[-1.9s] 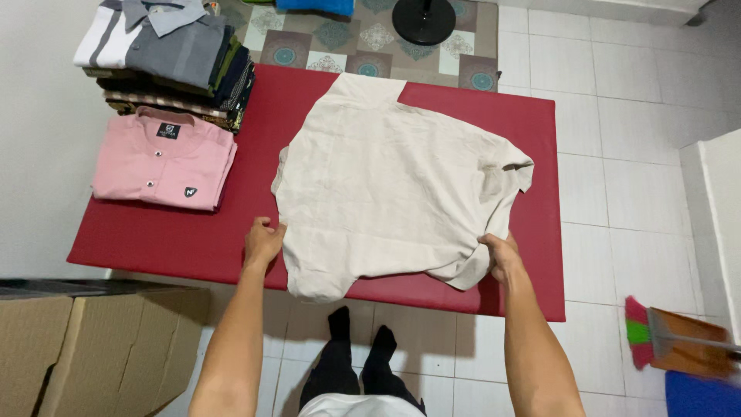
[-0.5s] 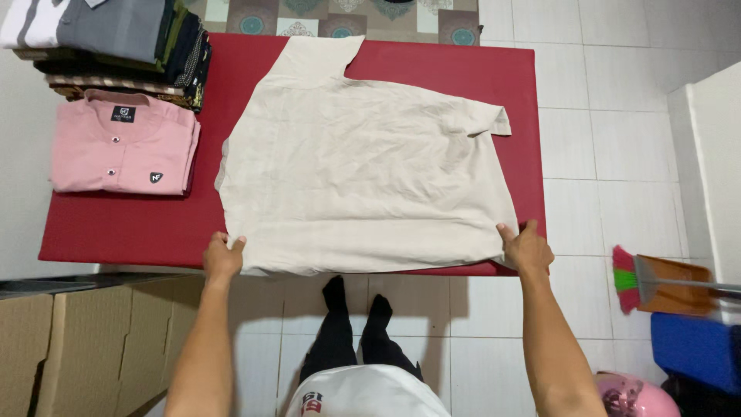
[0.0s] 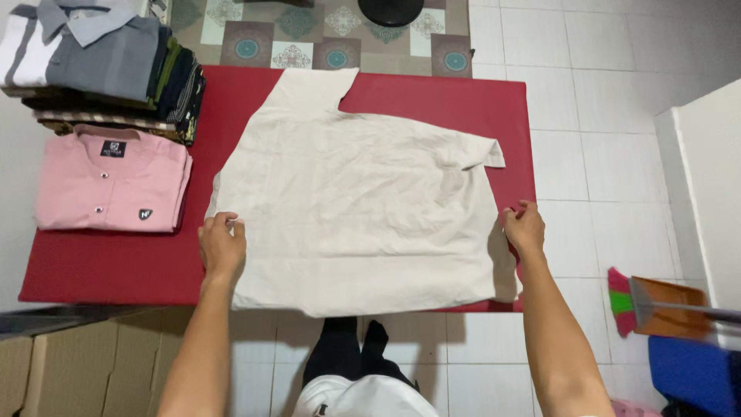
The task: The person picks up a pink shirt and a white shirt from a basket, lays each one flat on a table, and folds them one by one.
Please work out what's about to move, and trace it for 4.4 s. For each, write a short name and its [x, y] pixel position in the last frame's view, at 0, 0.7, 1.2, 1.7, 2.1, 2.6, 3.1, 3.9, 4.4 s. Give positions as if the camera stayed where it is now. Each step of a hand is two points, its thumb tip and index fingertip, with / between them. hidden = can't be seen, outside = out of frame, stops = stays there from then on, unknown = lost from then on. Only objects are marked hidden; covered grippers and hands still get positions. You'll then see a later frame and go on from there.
off-white short-sleeved shirt: [361, 206] [368, 207] [347, 178] [345, 181] [348, 177] [328, 186] [322, 182] [327, 176] [330, 177]
left hand: [240, 223]/[233, 217] [266, 105]/[259, 102] [257, 111]/[241, 85] [244, 224]/[200, 221] [231, 233]/[195, 199] [429, 180]/[433, 145] [462, 173]/[464, 170] [463, 193]/[450, 188] [465, 183]/[477, 168]
right hand: [507, 210]/[522, 203] [475, 132]/[476, 133] [471, 115]/[492, 90] [475, 210]/[493, 214] [489, 221]/[493, 220] [412, 234]/[411, 228] [448, 212]/[450, 209] [446, 231]/[446, 237] [492, 240]/[515, 238]

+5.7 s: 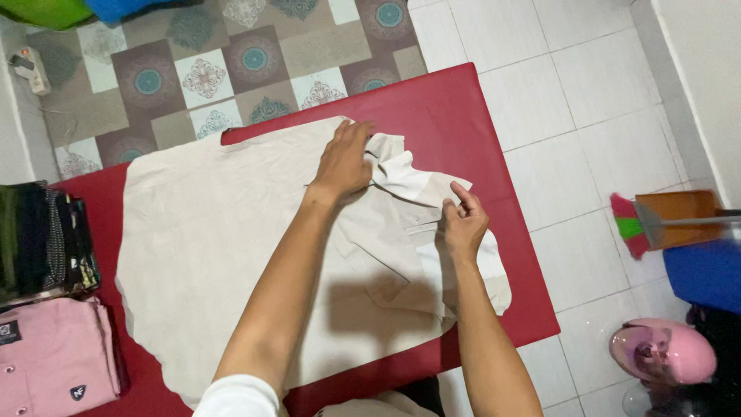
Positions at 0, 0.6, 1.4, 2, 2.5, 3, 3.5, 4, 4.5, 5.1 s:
off-white short-sleeved shirt: [295, 261] [285, 261] [283, 249] [291, 246] [290, 242] [294, 245] [297, 248] [293, 241] [303, 253] [306, 263]
left hand: [360, 161]/[365, 121] [407, 118]/[401, 107] [398, 113]/[396, 88] [363, 138]/[359, 131] [413, 99]/[411, 104] [378, 224]/[378, 199] [218, 315]/[182, 307] [222, 271]/[189, 258] [212, 200]/[171, 192] [280, 199]/[260, 176]
right hand: [447, 202]/[453, 186] [458, 217]/[473, 205] [467, 198]/[476, 188] [398, 296]/[405, 272] [480, 301]/[488, 303] [426, 273]/[432, 251] [427, 235]/[450, 207] [429, 207]/[458, 183] [403, 145]/[426, 121] [310, 194]/[313, 164]

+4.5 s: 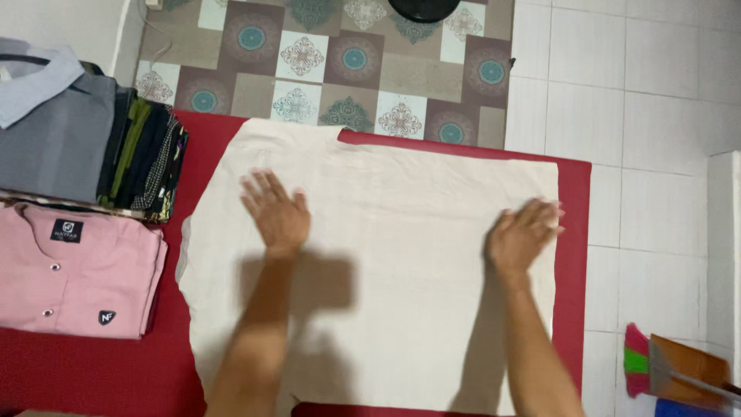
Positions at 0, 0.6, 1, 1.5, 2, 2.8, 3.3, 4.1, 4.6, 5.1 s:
off-white short-sleeved shirt: [373, 276] [375, 288] [375, 274] [380, 263] [376, 264] [383, 271] [380, 240] [383, 252] [380, 250] [378, 247]
left hand: [301, 188]/[267, 167] [373, 216]/[365, 187] [268, 223]/[240, 199] [256, 322]/[229, 295] [230, 353]/[202, 344] [240, 381]/[244, 368] [214, 280]/[224, 267] [233, 291]/[225, 275] [199, 240]/[224, 227] [230, 307]/[220, 262]
right hand: [508, 209]/[540, 196] [400, 221]/[413, 192] [509, 241]/[537, 223] [534, 349]/[557, 324] [540, 386]/[565, 379] [554, 379]/[558, 373] [555, 310]/[555, 313] [303, 304]/[324, 301] [348, 240]/[339, 235] [406, 301]/[421, 270]

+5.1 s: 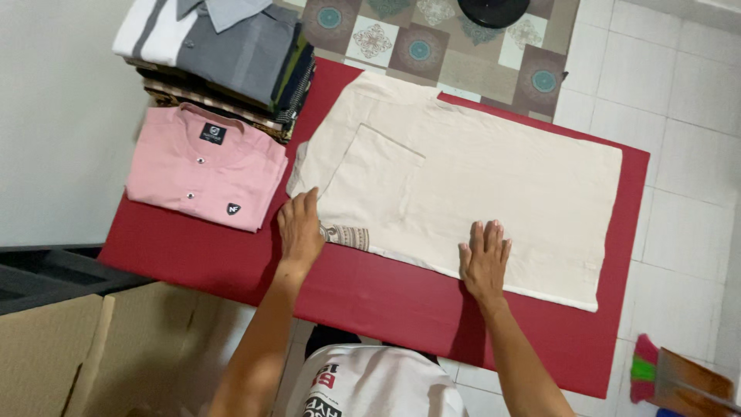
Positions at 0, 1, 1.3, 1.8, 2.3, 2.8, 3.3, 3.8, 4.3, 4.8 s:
off-white short-sleeved shirt: [446, 195] [445, 196] [448, 196] [439, 192] [440, 182] [448, 179] [448, 179] [442, 186] [443, 192] [436, 210]
left hand: [314, 231]/[314, 190] [351, 237]/[322, 213] [330, 234]/[309, 220] [306, 232]/[305, 214] [304, 223]/[312, 218] [354, 238]/[360, 217] [334, 235]/[361, 217] [331, 238]/[359, 215] [328, 242]/[358, 220] [327, 275]/[346, 246]
right hand: [462, 245]/[476, 222] [506, 229]/[529, 205] [381, 152]/[384, 121] [378, 143]/[376, 137] [436, 216]/[424, 220] [396, 234]/[409, 211] [526, 275]/[543, 265] [565, 293]/[577, 295] [577, 298]/[578, 295] [574, 316]/[586, 312]

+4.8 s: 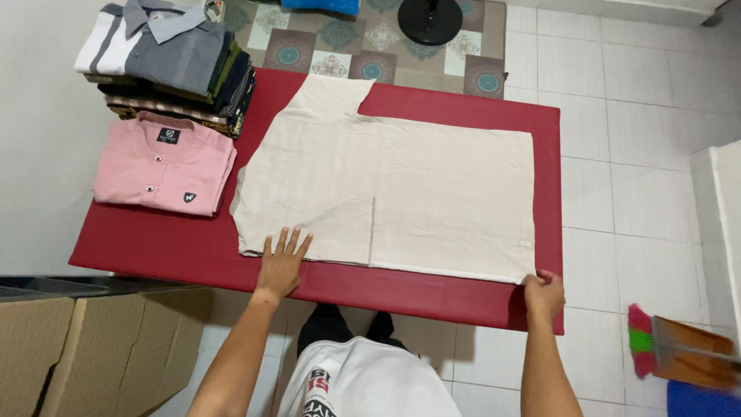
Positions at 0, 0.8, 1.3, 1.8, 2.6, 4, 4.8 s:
off-white short-sleeved shirt: [384, 195] [377, 202] [376, 213] [385, 213] [382, 229] [381, 223] [376, 224]
left hand: [292, 264]/[306, 235] [332, 157]/[329, 136] [304, 125]/[295, 123] [278, 163]/[281, 156] [292, 186]/[286, 188] [280, 172]/[256, 156] [352, 202]/[351, 177]
right hand: [530, 277]/[542, 274] [421, 157]/[431, 139] [491, 163]/[487, 151] [515, 197]/[511, 192] [379, 191]/[382, 181] [430, 217]/[434, 212] [410, 187]/[425, 169]

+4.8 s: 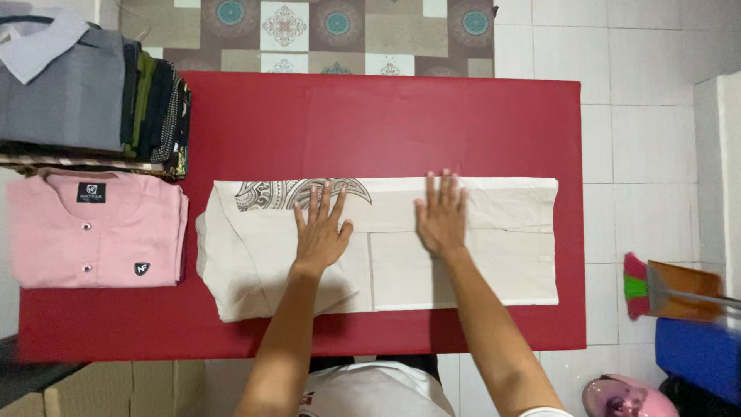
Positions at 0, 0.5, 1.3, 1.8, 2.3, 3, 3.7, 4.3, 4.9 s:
off-white short-sleeved shirt: [380, 246] [372, 253] [386, 261] [380, 259] [363, 244] [369, 234] stops
left hand: [348, 222]/[342, 189] [352, 244]/[344, 208] [278, 291]/[251, 284] [260, 314]/[281, 286] [281, 212]/[288, 201] [339, 189]/[339, 171] [289, 222]/[295, 193] [398, 252]/[393, 241] [374, 256]/[373, 250]
right hand: [416, 198]/[431, 171] [517, 209]/[533, 188] [361, 254]/[363, 244] [347, 282]/[338, 271] [311, 277]/[334, 257] [352, 248]/[353, 269] [300, 234]/[322, 204] [500, 255]/[497, 238] [503, 255]/[505, 251]

